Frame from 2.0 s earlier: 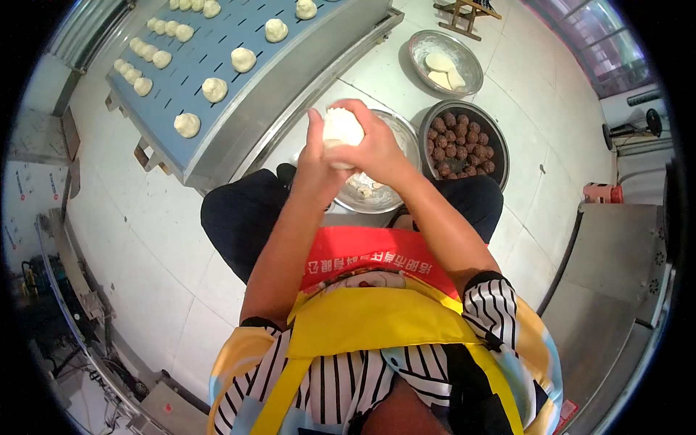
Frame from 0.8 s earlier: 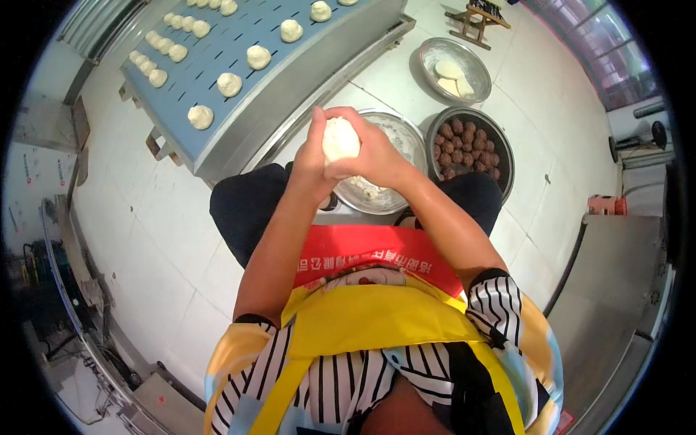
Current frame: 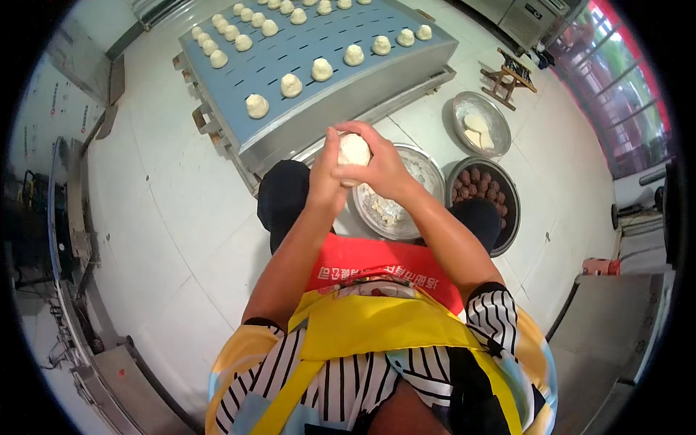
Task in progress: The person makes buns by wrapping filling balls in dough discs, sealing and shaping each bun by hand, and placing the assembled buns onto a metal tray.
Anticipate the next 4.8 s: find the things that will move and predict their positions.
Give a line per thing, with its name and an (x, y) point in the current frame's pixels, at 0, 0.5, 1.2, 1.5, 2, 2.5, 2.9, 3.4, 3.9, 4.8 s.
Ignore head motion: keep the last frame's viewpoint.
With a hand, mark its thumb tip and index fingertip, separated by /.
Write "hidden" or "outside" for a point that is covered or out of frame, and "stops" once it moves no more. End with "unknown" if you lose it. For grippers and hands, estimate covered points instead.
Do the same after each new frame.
white pleated bun: (352, 154) (300, 130) (268, 124) (255, 84) (249, 90) (248, 93) (244, 93) (243, 91) (251, 53) (251, 53)
left hand: (323, 130)/(352, 130) (265, 104)/(297, 103) (233, 105)/(264, 99) (214, 113)/(207, 117) (236, 121)/(216, 118) (235, 122)/(215, 118) (234, 122)/(216, 119) (234, 122)/(215, 119) (234, 122)/(213, 116) (175, 111)/outside
right hand: (335, 173)/(343, 133) (274, 141)/(272, 99) (262, 124)/(249, 108) (248, 83)/(244, 72) (245, 90)/(237, 83) (247, 92)/(235, 91) (243, 96)/(233, 85) (236, 94)/(232, 82) (224, 60)/(232, 45) (547, 48)/(540, 10)

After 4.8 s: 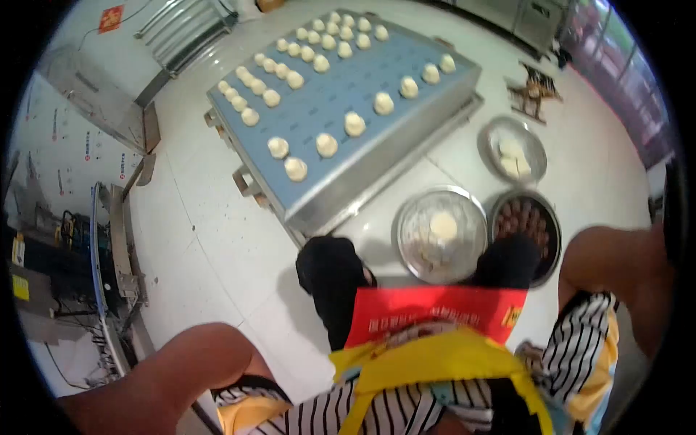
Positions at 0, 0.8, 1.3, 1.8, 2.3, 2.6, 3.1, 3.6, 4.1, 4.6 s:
round dough wrapper: (443, 225) (443, 225) (443, 225) (443, 225) (443, 225) (443, 225) (443, 225) (443, 225) (426, 217) (427, 224)
left hand: (247, 421)/(179, 416) (415, 179)/(420, 151) (442, 99)/(440, 87) unknown
right hand: (598, 168)/(597, 103) (392, 259)/(387, 255) (403, 196)/(401, 195) (439, 206)/(433, 196) (633, 154)/(605, 120) (582, 129)/(564, 111) (442, 147)/(427, 145) (384, 210)/(358, 217) (433, 212)/(440, 219) (431, 217)/(435, 219)

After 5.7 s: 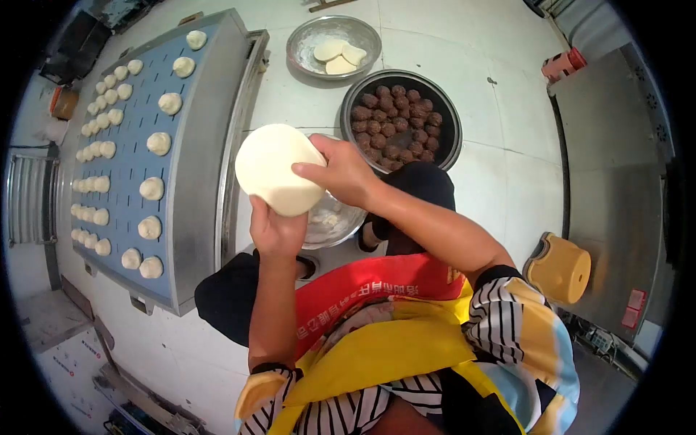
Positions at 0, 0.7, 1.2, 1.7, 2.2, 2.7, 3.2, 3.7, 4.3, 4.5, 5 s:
round dough wrapper: (280, 169) (288, 173) (276, 165) (285, 161) (297, 153) (254, 213) (249, 260) (260, 266) stops
brown filling ball: hidden hidden hidden (398, 156) (379, 123) (268, 205) (252, 250) (267, 248) (267, 244) (271, 251) (275, 253)
left hand: (244, 192)/(267, 158) (266, 172)/(285, 159) (255, 167)/(271, 158) (265, 167)/(278, 164) (278, 158)/(295, 152) (226, 208)/(258, 180) (245, 260)/(245, 232) (261, 251)/(259, 227) (263, 246)/(256, 224) (266, 249)/(262, 227) (269, 250)/(263, 233)
right hand: (298, 171)/(298, 157) (359, 285)/(326, 253) (424, 164)/(427, 152) (395, 150)/(394, 146) (374, 133)/(377, 120) (282, 220)/(252, 191) (264, 208)/(269, 209) (262, 225)/(269, 221) (270, 229)/(271, 225) (272, 238)/(269, 233) (276, 243)/(271, 237)

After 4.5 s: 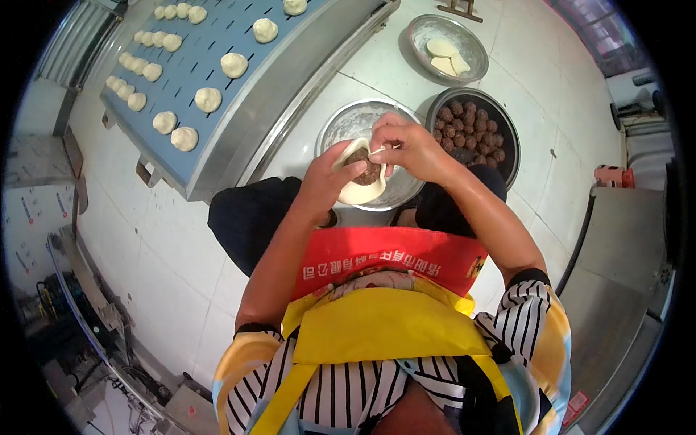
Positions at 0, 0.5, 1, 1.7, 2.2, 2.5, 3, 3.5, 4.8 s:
round dough wrapper: (360, 173) (356, 174) (352, 175) (353, 178) (351, 167) (349, 170) (354, 177) (350, 163) (342, 173)
brown filling ball: (363, 167) (359, 174) (354, 174) (352, 179) (351, 166) (349, 165) hidden hidden hidden
left hand: (365, 162)/(361, 144) (358, 167)/(352, 151) (351, 170)/(351, 153) (352, 163)/(353, 150) (350, 160)/(348, 149) (347, 160)/(347, 152) (349, 165)/(350, 156) (346, 153)/(345, 137) (319, 136)/(350, 148)
right hand: (375, 156)/(374, 150) (370, 164)/(367, 157) (366, 165)/(368, 161) (362, 168)/(365, 162) (364, 167)/(366, 159) (363, 165)/(365, 157) (359, 170)/(361, 164) (360, 162)/(362, 150) (346, 179)/(344, 168)

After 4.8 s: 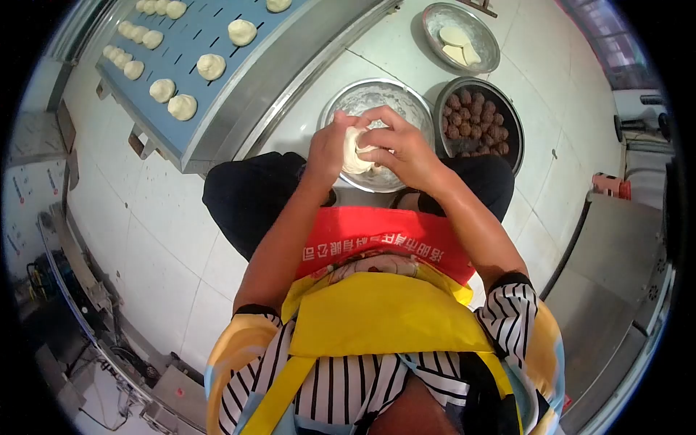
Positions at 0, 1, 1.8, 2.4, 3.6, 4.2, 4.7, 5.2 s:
round dough wrapper: (358, 151) (364, 146) (375, 148) (377, 146) (375, 147) (374, 140) stops
left hand: (336, 109)/(365, 126) (347, 110)/(372, 126) (352, 102)/(383, 113) (357, 105)/(383, 113) (357, 109)/(382, 120) (355, 107)/(373, 112) (359, 108)/(374, 114) (354, 107)/(368, 112)
right hand: (363, 157)/(362, 145) (361, 161)/(369, 107) (356, 138)/(357, 122) (355, 143)/(358, 122) (354, 140)/(348, 126) (353, 136)/(350, 122) (355, 136)/(347, 120) (357, 127)/(348, 115)

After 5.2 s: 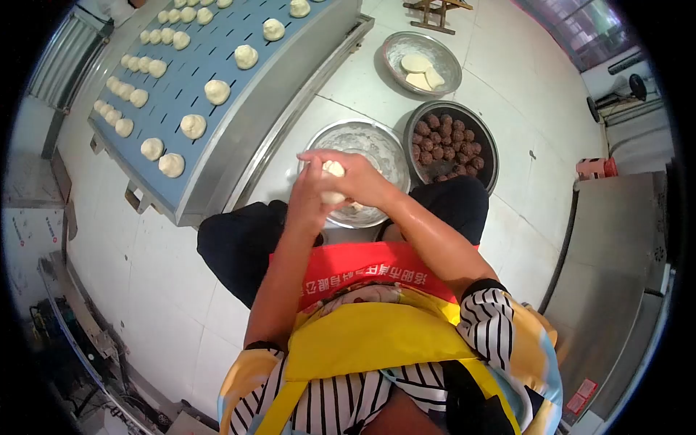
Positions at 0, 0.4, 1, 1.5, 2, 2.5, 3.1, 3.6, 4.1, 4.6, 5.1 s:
round dough wrapper: (333, 182) (322, 176) (320, 177) (306, 168) (322, 161) (337, 180) (346, 164) (343, 171) (330, 178) (327, 175) (317, 177)
left hand: (312, 156)/(328, 157) (295, 156)/(316, 154) (287, 164)/(321, 158) (324, 186)/(308, 150) (333, 175)/(311, 142) (299, 150)/(344, 152) (306, 147)/(352, 147) (301, 145)/(347, 147) (292, 147)/(342, 154) (287, 150)/(334, 148) (280, 154)/(325, 149)
right hand: (317, 174)/(309, 164) (322, 184)/(330, 140) (321, 172)/(332, 159) (323, 149)/(334, 150) (359, 134)/(356, 138) (344, 207)/(330, 151) (330, 189)/(340, 145) (324, 183)/(329, 154) (319, 199)/(319, 159) (313, 199)/(314, 155) (307, 202)/(304, 151)

